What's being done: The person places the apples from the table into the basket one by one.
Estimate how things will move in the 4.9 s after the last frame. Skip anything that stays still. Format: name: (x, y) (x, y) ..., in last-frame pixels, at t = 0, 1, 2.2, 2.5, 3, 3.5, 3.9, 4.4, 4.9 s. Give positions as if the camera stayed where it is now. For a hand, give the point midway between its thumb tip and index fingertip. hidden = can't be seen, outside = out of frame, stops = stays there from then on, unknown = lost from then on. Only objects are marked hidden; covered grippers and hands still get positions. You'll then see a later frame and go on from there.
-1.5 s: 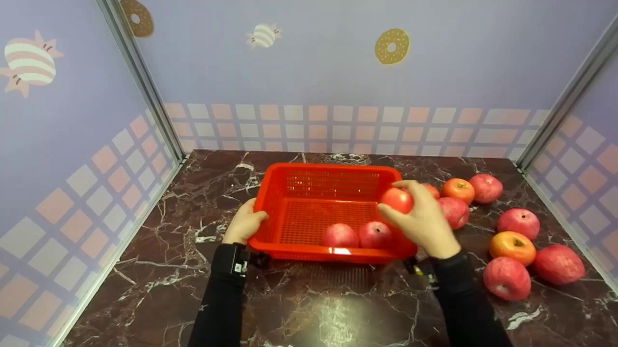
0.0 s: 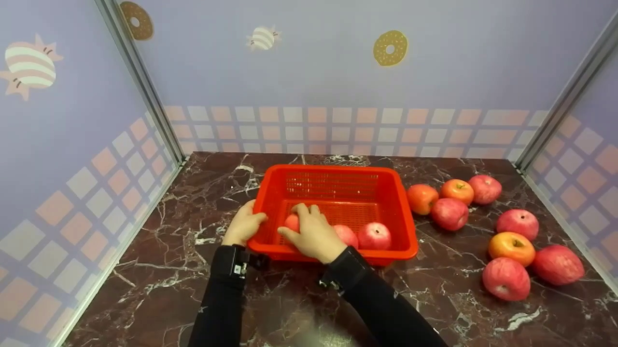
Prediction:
right hand: (283, 217) (283, 225) (283, 227) (283, 227) (283, 225) (283, 225) (284, 223) (292, 221) (307, 222)

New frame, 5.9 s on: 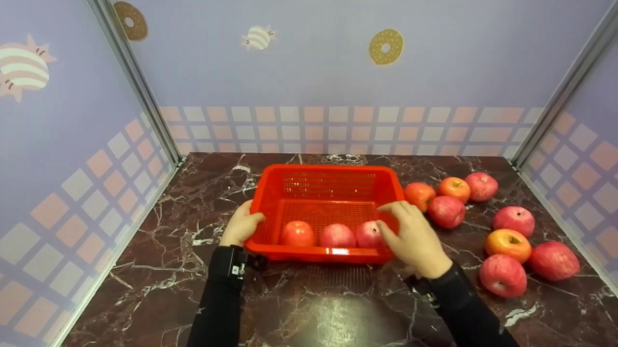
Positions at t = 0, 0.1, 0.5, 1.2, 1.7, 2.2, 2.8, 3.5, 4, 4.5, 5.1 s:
pinkish-red apple: (503, 276) (503, 276) (503, 276) (503, 276) (509, 278) (515, 280) (515, 281) (514, 280) (512, 277) (484, 254) (442, 221)
right hand: (376, 213) (385, 212) (418, 212) (469, 240) (489, 254) (502, 269) (500, 276) (502, 276) (497, 270) (466, 246) (428, 213)

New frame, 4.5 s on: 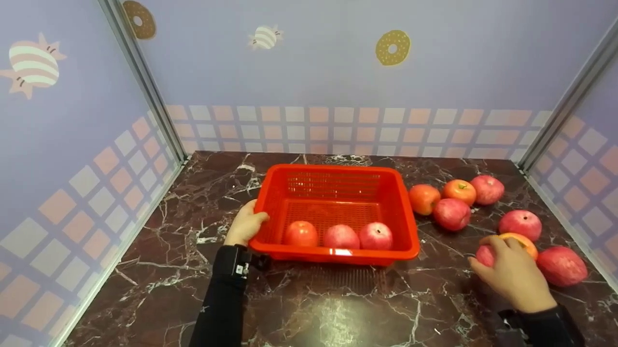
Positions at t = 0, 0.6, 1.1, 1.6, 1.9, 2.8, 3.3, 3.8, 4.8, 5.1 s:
pinkish-red apple: (490, 257) (448, 223) (430, 210) (412, 198) (401, 194) (378, 202) (373, 212) stops
right hand: (472, 249) (433, 215) (416, 202) (399, 191) (387, 188) (363, 202) (365, 206) (367, 206) (377, 199) (387, 198)

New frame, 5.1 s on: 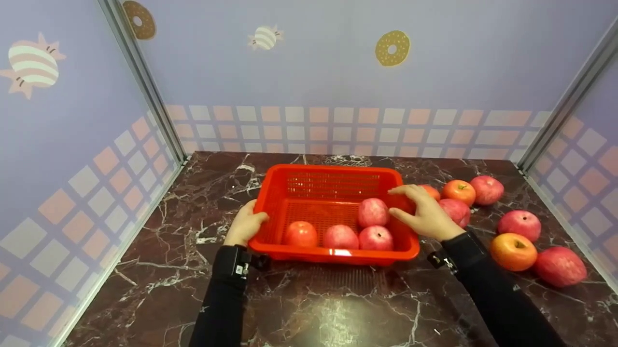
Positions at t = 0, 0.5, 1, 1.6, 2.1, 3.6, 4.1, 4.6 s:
right hand: (386, 199) (406, 202) (436, 198) (505, 198) (553, 230) unknown

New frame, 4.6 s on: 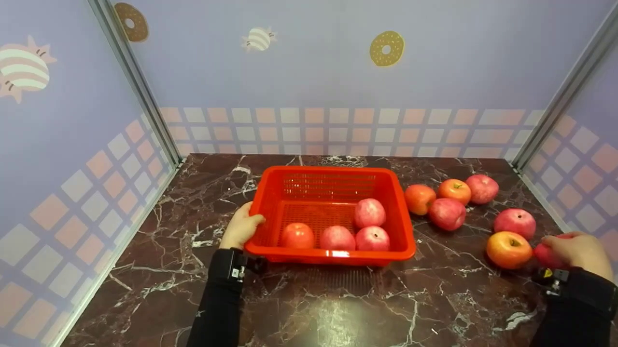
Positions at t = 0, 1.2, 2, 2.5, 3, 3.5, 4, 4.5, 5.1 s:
large deep red apple: (552, 254) (548, 233) (521, 220) (502, 216) (475, 209) (428, 213) (388, 228) (380, 233) (372, 234)
right hand: (550, 237) (544, 215) (514, 200) (493, 195) (464, 190) (415, 196) (374, 217) (367, 221) (362, 224)

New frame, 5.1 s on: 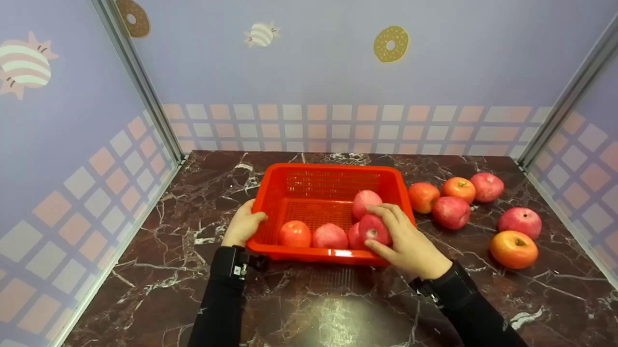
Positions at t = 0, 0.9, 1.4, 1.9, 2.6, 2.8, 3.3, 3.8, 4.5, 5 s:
right hand: (364, 222) (363, 223) (364, 229) (367, 233) (363, 232) (367, 231) (376, 225) (393, 218) (420, 207) (452, 200)

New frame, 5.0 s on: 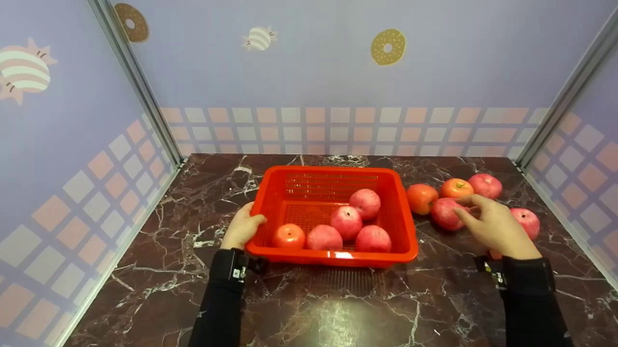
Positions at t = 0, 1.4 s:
right hand: (450, 201) (497, 227)

